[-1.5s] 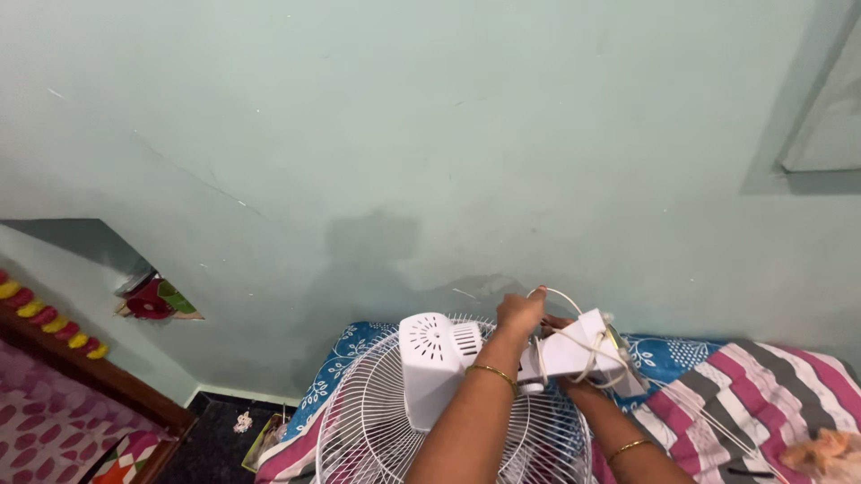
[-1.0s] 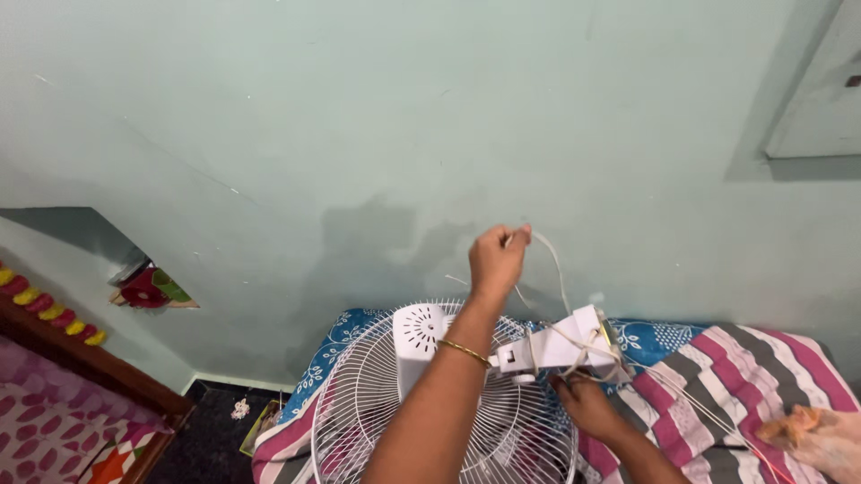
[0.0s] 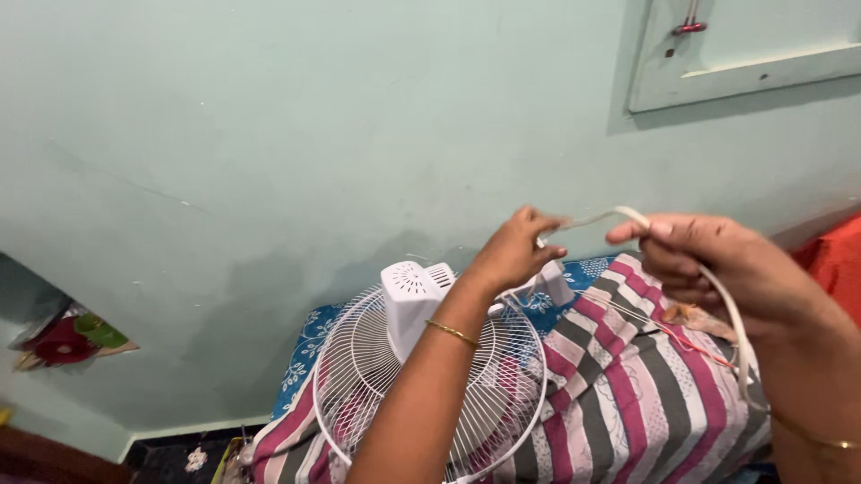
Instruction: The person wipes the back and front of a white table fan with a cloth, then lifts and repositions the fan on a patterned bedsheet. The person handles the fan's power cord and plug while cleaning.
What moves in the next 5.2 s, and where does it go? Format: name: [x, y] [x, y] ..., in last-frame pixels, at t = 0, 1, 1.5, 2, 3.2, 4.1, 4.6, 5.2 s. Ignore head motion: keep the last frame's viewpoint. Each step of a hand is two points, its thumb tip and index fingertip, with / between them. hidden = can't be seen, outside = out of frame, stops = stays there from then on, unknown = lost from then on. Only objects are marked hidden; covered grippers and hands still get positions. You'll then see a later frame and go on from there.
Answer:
white power cord with plug: [643, 222] [524, 300] [518, 302] [512, 309] [490, 226] [500, 228] [510, 202] [494, 225]
left hand: [568, 252]/[568, 222] [525, 279]/[524, 275] [495, 254]/[489, 266] [498, 252]/[487, 259] [517, 266]/[503, 256] [535, 284]/[525, 274] [515, 280]/[491, 247] [499, 303]/[478, 256]
right hand: [660, 227]/[616, 242] [508, 307]/[507, 307] [519, 261]/[508, 249] [514, 279]/[508, 262] [494, 190]/[494, 184] [516, 197]/[514, 202] [540, 155]/[525, 166] [504, 219]/[504, 226]

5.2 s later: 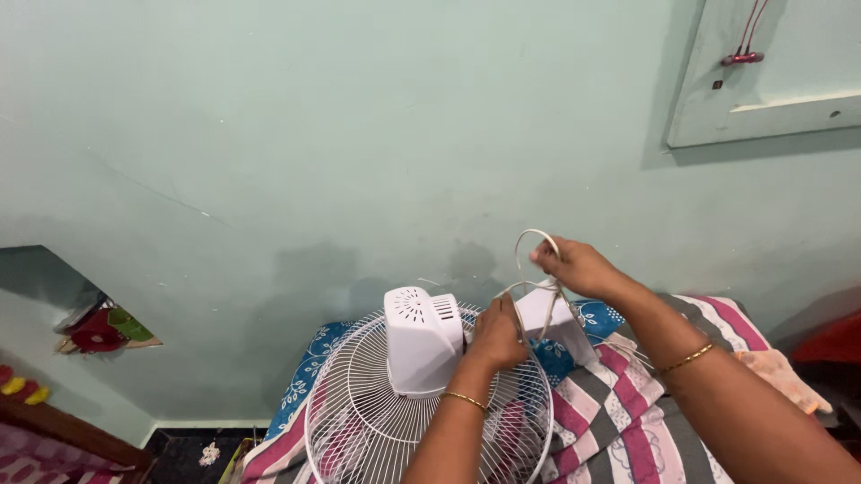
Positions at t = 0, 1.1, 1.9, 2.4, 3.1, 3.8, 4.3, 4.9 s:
white table fan: [433, 382] [451, 373] [444, 376] [441, 374] [434, 372] [421, 352] [467, 358] [467, 358]
white power cord with plug: [525, 262] [525, 283] [537, 298] [590, 298] [589, 294] [513, 312] [537, 321] [578, 285]
left hand: [522, 344]/[504, 291] [551, 348]/[518, 284] [559, 352]/[509, 281] [561, 357]/[548, 270] [561, 338]/[539, 281] [534, 310]/[519, 280] [575, 281]/[551, 296] [592, 264]/[579, 264]
right hand: [535, 259]/[535, 264] [545, 332]/[531, 305] [543, 246]/[529, 272] [631, 296]/[600, 312] [627, 364]/[610, 357] [524, 291]/[512, 280] [537, 275]/[538, 249] [577, 291]/[563, 279]

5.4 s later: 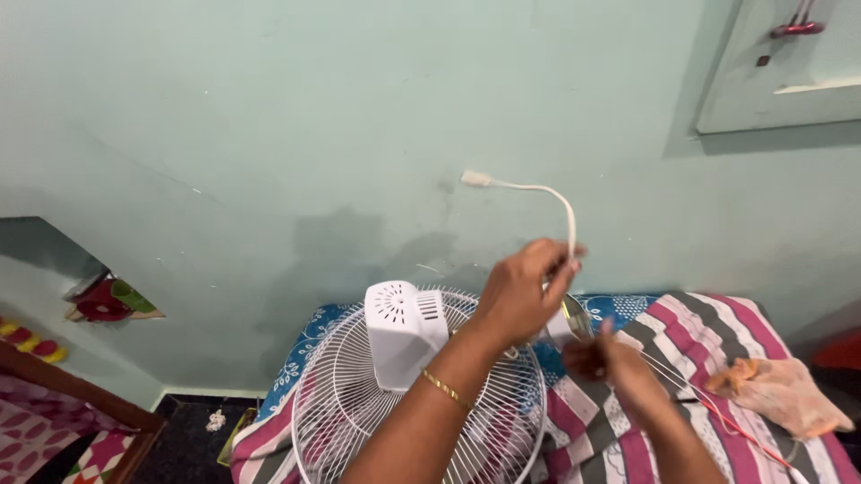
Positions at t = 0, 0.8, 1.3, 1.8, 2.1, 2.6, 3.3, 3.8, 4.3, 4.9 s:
white table fan: [420, 379] [420, 379] [420, 379] [420, 379] [420, 379] [420, 379] [441, 354] [447, 346] [442, 342] [442, 340]
white power cord with plug: [569, 222] [527, 376] [533, 305] [533, 299] [521, 265] [579, 230] [549, 290] [560, 246] [545, 280] [534, 282]
left hand: [574, 267]/[578, 253] [518, 351]/[518, 333] [516, 252]/[512, 256] [553, 262]/[547, 272] [522, 196]/[520, 211] [550, 266]/[534, 233] [540, 329]/[511, 263] [563, 320]/[527, 258] [533, 309]/[494, 236] [536, 310]/[517, 276]
right hand: [590, 354]/[564, 357] [584, 366]/[578, 366] [535, 312]/[530, 308] [532, 317]/[523, 318] [544, 332]/[533, 338] [542, 228]/[539, 226] [547, 243]/[542, 245] [558, 227]/[537, 232] [562, 318]/[550, 265] [552, 322]/[531, 258]

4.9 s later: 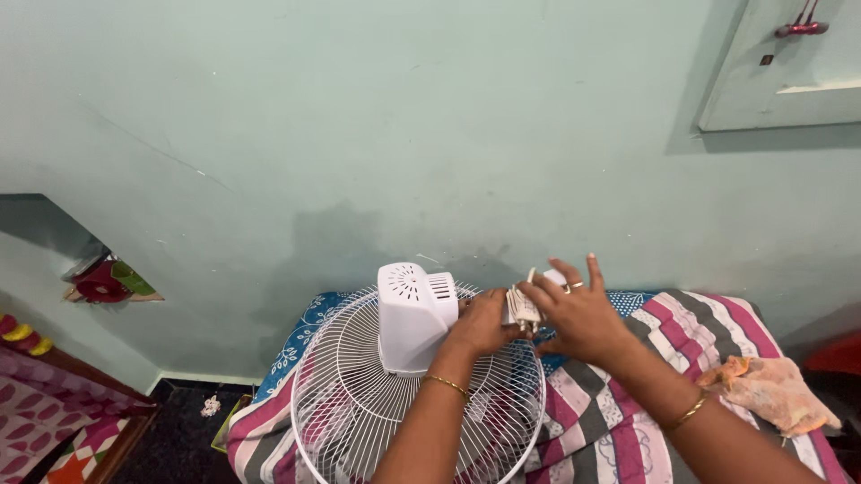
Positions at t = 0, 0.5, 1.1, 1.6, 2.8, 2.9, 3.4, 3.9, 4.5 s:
white table fan: [424, 366] [423, 373] [412, 370] [414, 373] [409, 377] [409, 376] [411, 370] stops
left hand: [522, 335]/[505, 299] [533, 354]/[500, 277] [536, 349]/[519, 283] [543, 336]/[521, 296] [533, 335]/[511, 295] [532, 337]/[512, 296] [536, 334]/[513, 292] stops
right hand: [538, 351]/[519, 284] [535, 338]/[513, 301] [552, 333]/[538, 292] [520, 293]/[519, 264] [544, 336]/[508, 286] [547, 339]/[518, 283] [531, 298]/[515, 273] [536, 304]/[526, 295] [553, 316]/[545, 305]

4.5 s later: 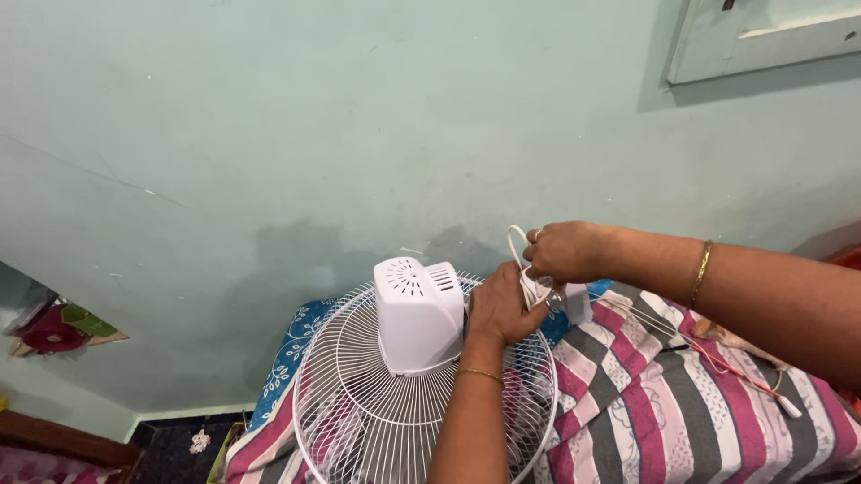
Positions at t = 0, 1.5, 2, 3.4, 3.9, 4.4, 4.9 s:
white table fan: [426, 363] [457, 370] [495, 332] [495, 332] [495, 332] [552, 307] [523, 326]
white power cord with plug: [530, 276] [612, 236] stops
orange cleaning cloth: [733, 336] [733, 336] [733, 336] outside outside outside [849, 192]
white and red fan pull cords: [693, 343] [693, 343] [842, 326] [709, 326] [688, 290] [740, 234] [740, 234]
left hand: [542, 302]/[518, 273] [579, 305]/[540, 244] [744, 354]/[753, 309] [618, 289]/[625, 307] [681, 270]/[671, 277] [666, 269]/[610, 227] [614, 283]/[580, 239]
right hand: [559, 286]/[548, 277] [623, 342]/[631, 322] [722, 335]/[723, 314] [708, 302]/[683, 280] outside/[847, 248] [688, 211]/[681, 189] [658, 269]/[646, 257]

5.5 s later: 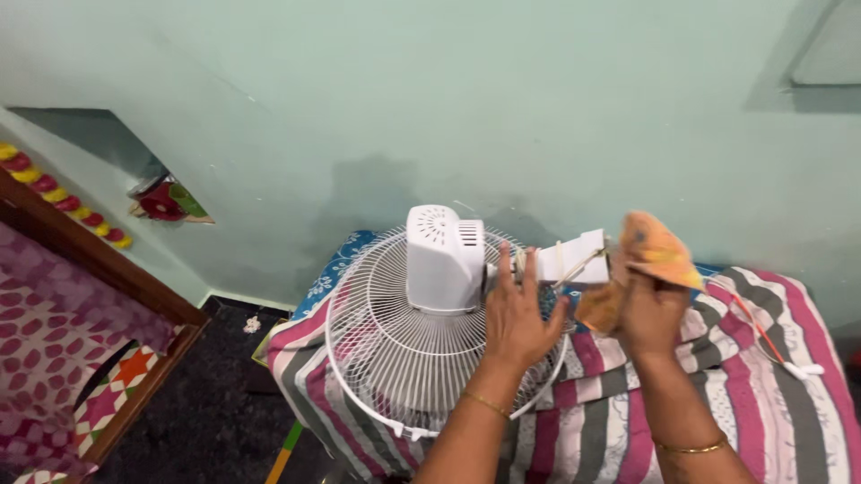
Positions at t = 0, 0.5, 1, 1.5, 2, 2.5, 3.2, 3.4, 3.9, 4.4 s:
white table fan: [449, 307] [475, 302] [483, 293] [469, 294] [453, 288] [486, 263] [458, 270] [434, 263] [439, 280] [483, 299]
orange cleaning cloth: [646, 262] [470, 248] [466, 221] [454, 200] [449, 315] [435, 245] [457, 297] [478, 267] [531, 317] [510, 220]
left hand: [563, 301]/[526, 251] [467, 294]/[432, 250] [490, 297]/[453, 242] [475, 301]/[441, 250] [397, 296]/[358, 276] [380, 276]/[382, 276] [369, 270]/[343, 268] [443, 265]/[398, 251] [470, 280]/[398, 270] [391, 325]/[367, 348]
right hand: [637, 263]/[637, 247] [456, 277]/[474, 240] [460, 206]/[477, 211] [446, 203]/[453, 197] [453, 325]/[449, 305] [389, 258]/[387, 250] [456, 301]/[439, 295] [474, 274]/[458, 260] [534, 322]/[523, 303] [474, 258]/[510, 183]

